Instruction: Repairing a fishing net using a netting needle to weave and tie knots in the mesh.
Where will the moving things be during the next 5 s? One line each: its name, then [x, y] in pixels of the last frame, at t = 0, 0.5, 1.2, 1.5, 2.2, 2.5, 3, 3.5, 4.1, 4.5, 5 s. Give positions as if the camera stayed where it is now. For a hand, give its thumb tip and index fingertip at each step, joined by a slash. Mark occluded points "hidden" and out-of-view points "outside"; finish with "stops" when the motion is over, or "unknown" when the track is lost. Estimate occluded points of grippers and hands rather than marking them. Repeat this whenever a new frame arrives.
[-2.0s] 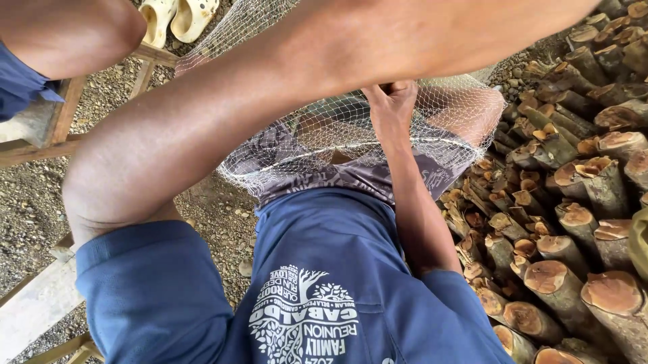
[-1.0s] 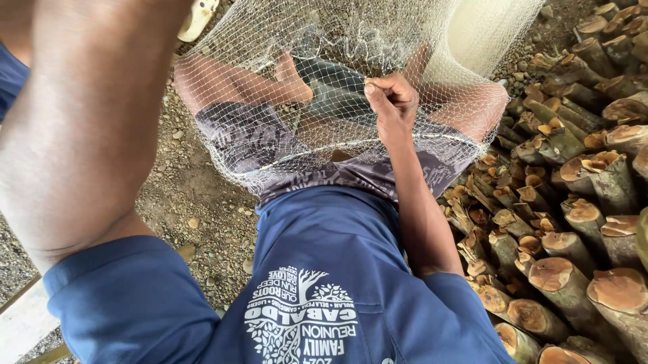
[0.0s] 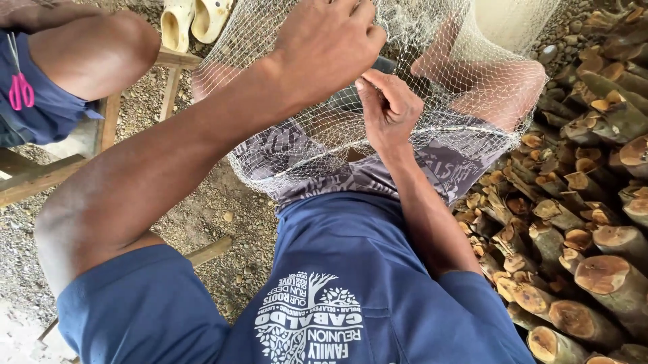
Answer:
blue netting needle: hidden [362, 34] [599, 157] [502, 244] [434, 201] [359, 80] [375, 78] [375, 34] [432, 252] [447, 275] [466, 300]
white fishing net: [375, 81] [378, 77] [340, 54] [336, 76] [340, 79] [344, 78] [348, 75] [356, 80] [352, 78] [346, 78] [347, 82]
left hand: [352, 49]/[356, 35] [389, 69]/[398, 55] [618, 130]/[564, 164] [530, 274]/[551, 278] [426, 205]/[448, 199] [352, 83]/[361, 72] [383, 84]/[389, 61] [368, 50]/[384, 34] [419, 256]/[445, 245] [435, 276]/[463, 270] [450, 302]/[479, 305]
right hand: [360, 82]/[362, 72] [366, 81]/[368, 76] [370, 77]/[371, 72] [370, 78]/[372, 72] [408, 71]/[387, 56] [405, 76]/[386, 60] [398, 74]/[379, 66] [395, 75]/[378, 66] [374, 79]/[377, 62] [374, 80]/[377, 66] [378, 86]/[377, 82]

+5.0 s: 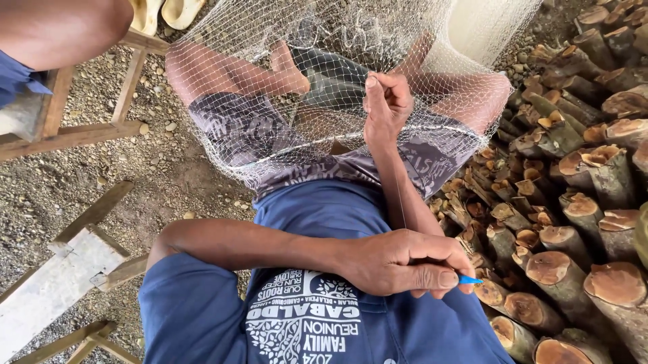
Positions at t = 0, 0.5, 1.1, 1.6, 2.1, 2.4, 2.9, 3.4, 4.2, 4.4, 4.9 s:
blue netting needle: [463, 279] [466, 284] [470, 280] [423, 147] [393, 78] [377, 39] [361, 63] [366, 63] [353, 65] [367, 66] [359, 65]
white fishing net: [344, 76] [346, 75] [338, 74] [338, 72] [350, 77] [352, 81] [356, 80] stops
left hand: [450, 281]/[472, 284] [454, 284]/[477, 283] [460, 280]/[480, 279] [433, 178]/[467, 182] outside/[358, 19] [356, 30]/[379, 25] [344, 65]/[355, 57] [381, 67]/[376, 59] [346, 62]/[354, 49] [360, 59]/[372, 51] [344, 56]/[360, 50]
right hand: [374, 82]/[373, 79] [373, 78]/[376, 73] [371, 67]/[377, 62] [380, 62]/[376, 62] [365, 63]/[370, 59] [373, 59]/[372, 66] [382, 68]/[377, 73] [374, 69]/[372, 76] [377, 75]/[373, 77] stops

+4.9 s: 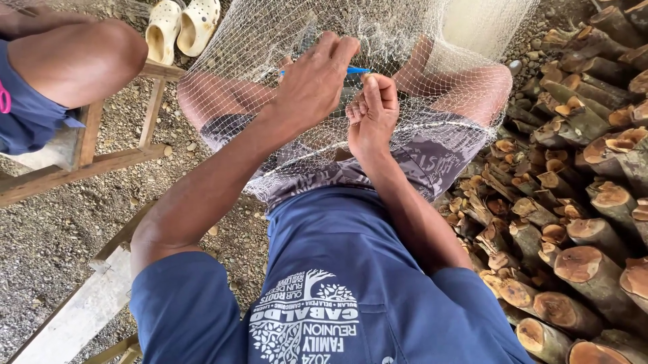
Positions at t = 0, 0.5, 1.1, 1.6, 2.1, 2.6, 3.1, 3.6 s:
blue netting needle: [350, 70] [350, 71] [349, 73] [360, 75] [397, 152] [450, 263] [514, 268] [465, 239]
white fishing net: [352, 86] [352, 86] [351, 86] [349, 84] [348, 84] [337, 86] [331, 84] [316, 84]
left hand: [335, 63]/[350, 56] [337, 69]/[351, 55] [338, 66]/[348, 57] [370, 80]/[369, 76] [422, 192]/[445, 198] [476, 285]/[502, 294] [565, 318]/[590, 328] [546, 343]/[546, 335]
right hand: [370, 80]/[366, 82] [370, 80]/[365, 85] [371, 81]/[365, 84] [364, 85]/[360, 89] [365, 88]/[361, 87] [360, 88]/[359, 85] [360, 94]/[359, 89] [364, 87]/[366, 87]

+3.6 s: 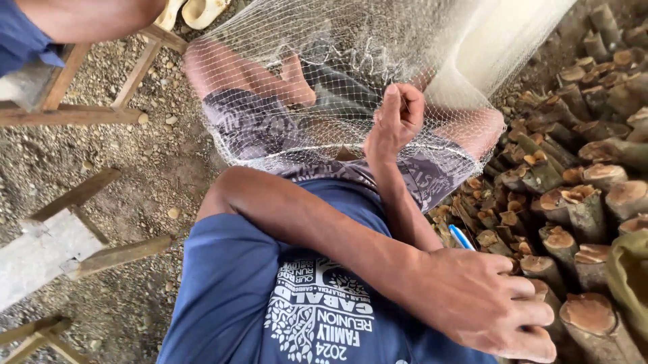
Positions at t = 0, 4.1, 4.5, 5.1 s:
blue netting needle: [468, 247] [384, 144] [381, 147] [372, 139]
white fishing net: [349, 79] [379, 96] [371, 99] [361, 91]
left hand: [534, 346]/[534, 340] [389, 147]/[390, 151] [386, 150]/[388, 155] [376, 140]/[379, 133]

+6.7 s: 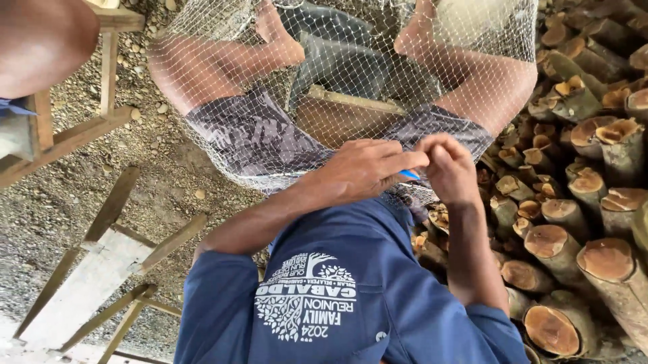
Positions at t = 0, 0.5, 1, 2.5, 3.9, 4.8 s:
blue netting needle: [405, 173] [348, 149] [365, 138] [371, 115] [402, 168] [433, 189]
white fishing net: [339, 86] [365, 87] [385, 99] [357, 103] [347, 91] [337, 95]
left hand: [410, 180]/[427, 158] [371, 150]/[378, 145] [383, 133]/[389, 138] [360, 123]/[370, 105] [392, 171]/[404, 169] [422, 192]/[435, 188]
right hand: [436, 151]/[422, 142] [467, 218]/[447, 219] [548, 251]/[518, 288] [403, 68]/[404, 75] [397, 53]/[396, 37] [386, 44]/[383, 29]

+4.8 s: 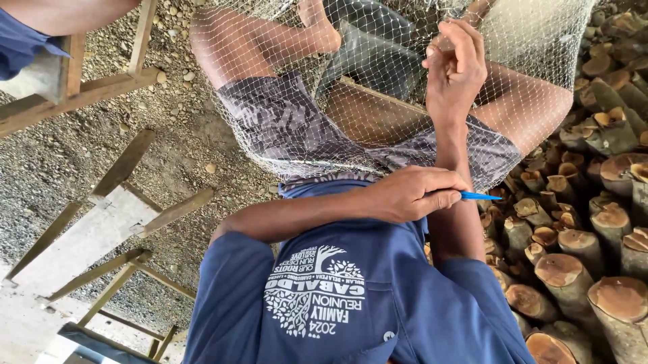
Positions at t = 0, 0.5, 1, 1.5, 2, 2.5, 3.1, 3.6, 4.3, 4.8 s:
blue netting needle: [468, 195] [461, 191] [427, 149] [415, 138] [408, 126] [403, 67] [403, 77] [403, 93] [402, 102] [405, 108]
white fishing net: [380, 86] [388, 85] [402, 92] [400, 97] [396, 97] [401, 101] [390, 98] stops
left hand: [457, 196]/[469, 195] [449, 194]/[462, 190] [420, 158]/[428, 152] [408, 148]/[415, 139] [400, 136]/[406, 125] [390, 76]/[397, 60] [391, 85]/[395, 72] [391, 103]/[396, 87] [393, 110]/[398, 97] [395, 117]/[402, 101]
right hand: [441, 40]/[442, 23] [446, 42]/[455, 23] [440, 55]/[439, 39] [446, 58]/[441, 51] [437, 53]/[435, 50] [435, 61]/[437, 57] [437, 61]/[438, 58] [435, 57]/[437, 53] [435, 67]/[434, 65] [442, 74]/[440, 74]

